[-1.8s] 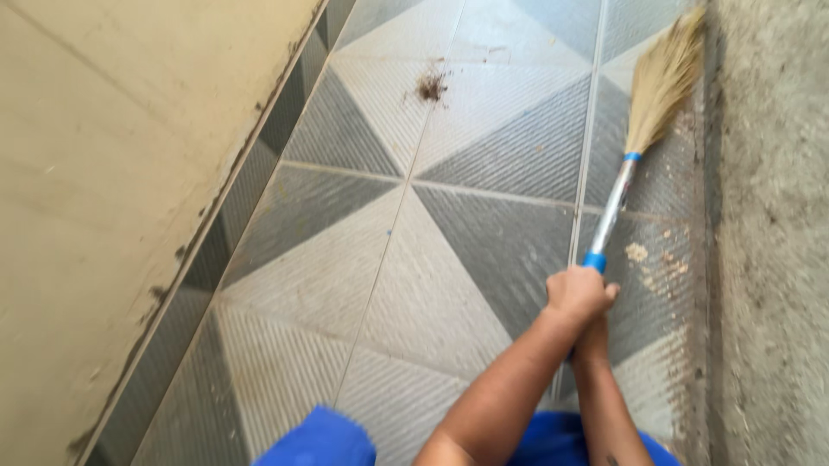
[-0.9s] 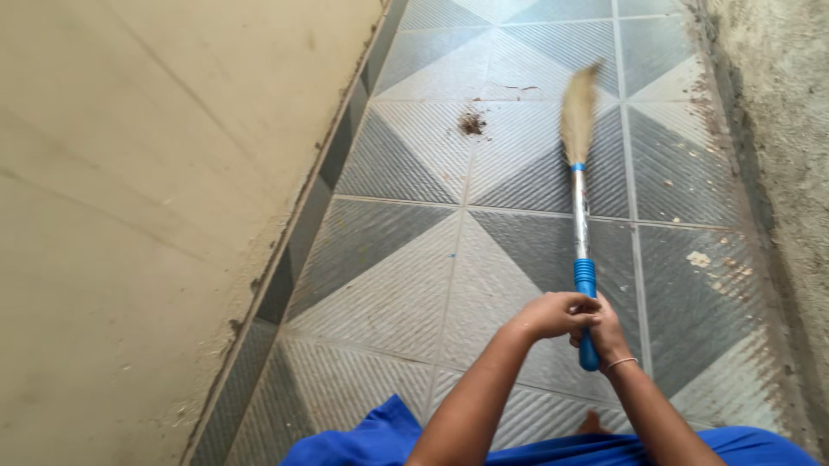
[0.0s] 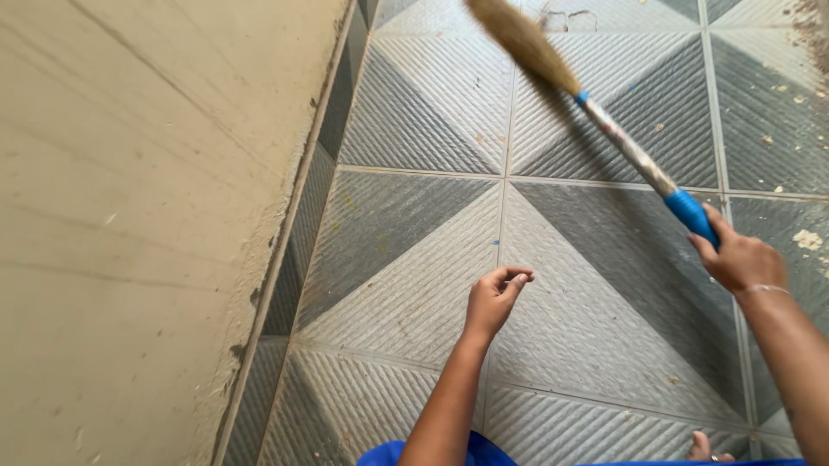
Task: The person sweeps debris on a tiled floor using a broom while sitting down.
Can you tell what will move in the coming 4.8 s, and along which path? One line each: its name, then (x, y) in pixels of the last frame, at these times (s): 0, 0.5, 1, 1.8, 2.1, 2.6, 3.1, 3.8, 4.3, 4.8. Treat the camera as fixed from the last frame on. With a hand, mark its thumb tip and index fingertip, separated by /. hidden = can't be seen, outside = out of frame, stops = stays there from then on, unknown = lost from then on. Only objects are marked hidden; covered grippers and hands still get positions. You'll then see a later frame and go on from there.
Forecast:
grass broom with blue and silver handle: (609, 126) (468, 95) (424, 94) (550, 242) (553, 270) (573, 262) (631, 218) (668, 159) (782, 170) (789, 158)
left hand: (524, 275)/(528, 271) (509, 197)/(500, 183) (480, 208)/(485, 192) (575, 364)/(559, 319) (588, 368)/(571, 330) (728, 409)/(703, 365) (729, 367)/(719, 347) (741, 328)/(716, 288) (623, 311)/(594, 272) (609, 350)/(600, 275)
right hand: (689, 242)/(706, 211) (534, 186)/(538, 165) (492, 178)/(484, 185) (643, 350)/(623, 316) (667, 403)/(645, 358) (671, 388)/(655, 369) (674, 372)/(669, 377) (710, 307)/(702, 285) (722, 289)/(735, 276) (739, 293)/(748, 268)

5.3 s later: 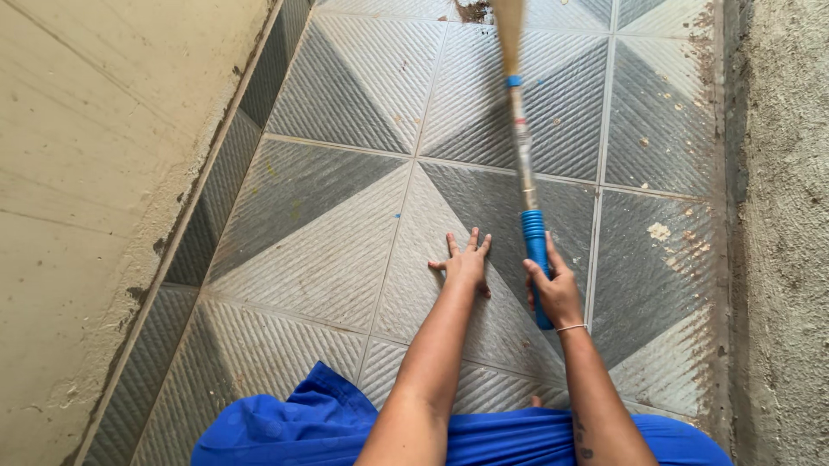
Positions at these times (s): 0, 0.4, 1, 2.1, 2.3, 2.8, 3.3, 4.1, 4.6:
grass broom with blue and silver handle: (519, 124) (467, 166) (495, 117) (516, 119) (497, 150) (543, 77) (633, 81) (619, 142) (609, 177)
left hand: (488, 299)/(491, 234) (485, 297)/(488, 232) (486, 295)/(489, 231) (483, 294)/(487, 230) (483, 295)/(487, 230) (485, 291)/(488, 226) (477, 292)/(481, 226) (474, 293)/(481, 228) (477, 291)/(465, 245)
right hand: (525, 264)/(545, 232) (538, 269)/(551, 242) (540, 254)/(558, 229) (551, 254)/(573, 234) (543, 260)/(564, 240) (543, 241)/(542, 227) (585, 236)/(579, 228) (565, 247)/(559, 250) (551, 275)/(545, 277)

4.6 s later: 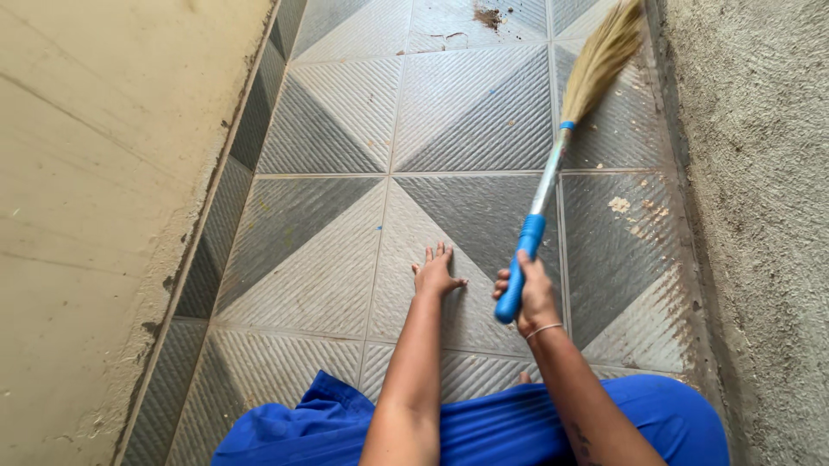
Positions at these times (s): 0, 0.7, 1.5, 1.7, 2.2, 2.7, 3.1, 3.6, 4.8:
grass broom with blue and silver handle: (556, 157) (486, 215) (445, 245) (438, 232) (402, 204) (380, 115) (340, 15) (354, 96) (310, 66)
left hand: (466, 286)/(449, 246) (425, 310)/(422, 279) (291, 379)/(296, 329) (303, 380)/(310, 328) (239, 284)/(266, 272) (198, 259)/(193, 242) (258, 218)/(257, 210) (362, 172)/(355, 166) (385, 169)/(355, 156)
right hand: (523, 251)/(519, 255) (473, 315)/(472, 317) (451, 252)/(440, 270) (424, 221)/(414, 234) (339, 223)/(330, 235) (334, 154)/(330, 167) (328, 145)/(328, 148) (405, 147)/(381, 152) (369, 149)/(369, 163)

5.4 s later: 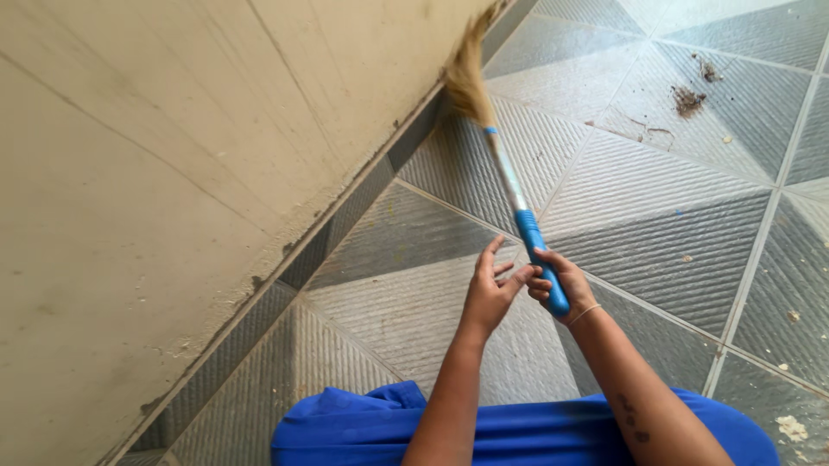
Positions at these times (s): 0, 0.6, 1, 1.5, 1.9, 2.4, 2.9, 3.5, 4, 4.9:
grass broom with blue and silver handle: (501, 160) (567, 201) (724, 191) (776, 239) (758, 175) (706, 214) (652, 145) (589, 171) (599, 165) (551, 167)
small pile of brown dirt: (686, 100) (686, 100) (686, 100) (686, 100) (782, 103) (749, 97) (655, 79) stops
left hand: (529, 269)/(499, 235) (496, 261)/(489, 235) (587, 293)/(576, 264) (694, 348)/(668, 309) (710, 361)/(672, 293) (681, 344)/(638, 285) (658, 334)/(623, 283) (654, 319)/(613, 281) (650, 325)/(616, 291) (638, 326)/(600, 294)
right hand: (540, 248)/(538, 254) (627, 303)/(624, 286) (692, 314)/(712, 289) (674, 304)/(708, 300) (670, 277)/(698, 263) (623, 286)/(657, 276) (603, 284)/(623, 256) (593, 284)/(601, 257) (589, 285)/(601, 258) (575, 296)/(576, 273)

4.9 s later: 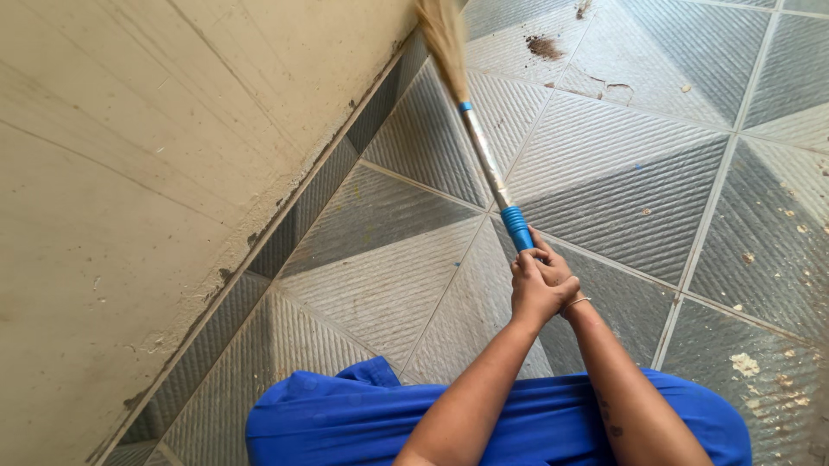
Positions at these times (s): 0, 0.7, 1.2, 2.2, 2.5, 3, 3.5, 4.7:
grass broom with blue and silver handle: (481, 141) (500, 137) (512, 137) (474, 168) (503, 142) (510, 152) (527, 173) (531, 175)
left hand: (575, 281)/(539, 256) (580, 281)/(543, 251) (587, 282)/(547, 245) (580, 271)/(542, 248) (580, 277)/(543, 249) (587, 270)/(548, 248) (609, 279)/(554, 252) (613, 266)/(570, 258)
right hand: (523, 264)/(524, 242) (524, 256)/(528, 236) (532, 253)/(536, 237) (524, 251)/(525, 240) (528, 248)/(529, 238) (528, 249)/(528, 242) (550, 252)/(544, 255) (576, 270)/(589, 282)

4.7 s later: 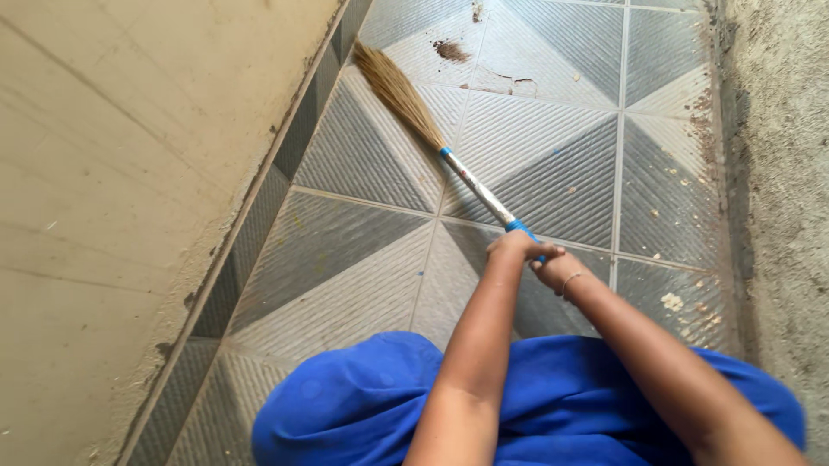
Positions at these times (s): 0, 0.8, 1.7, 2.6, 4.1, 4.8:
grass broom with blue and silver handle: (468, 176) (393, 134) (521, 130) (506, 112) (543, 92) (588, 120)
left hand: (562, 251)/(521, 248) (388, 213)/(385, 206) (479, 204)/(475, 197) (482, 187)/(474, 185) (480, 184)/(463, 174) (470, 177)/(459, 169)
right hand: (530, 260)/(543, 267) (420, 182)/(430, 166) (553, 192)/(557, 170) (544, 178)/(535, 165) (578, 167)/(569, 153) (644, 194)/(637, 176)

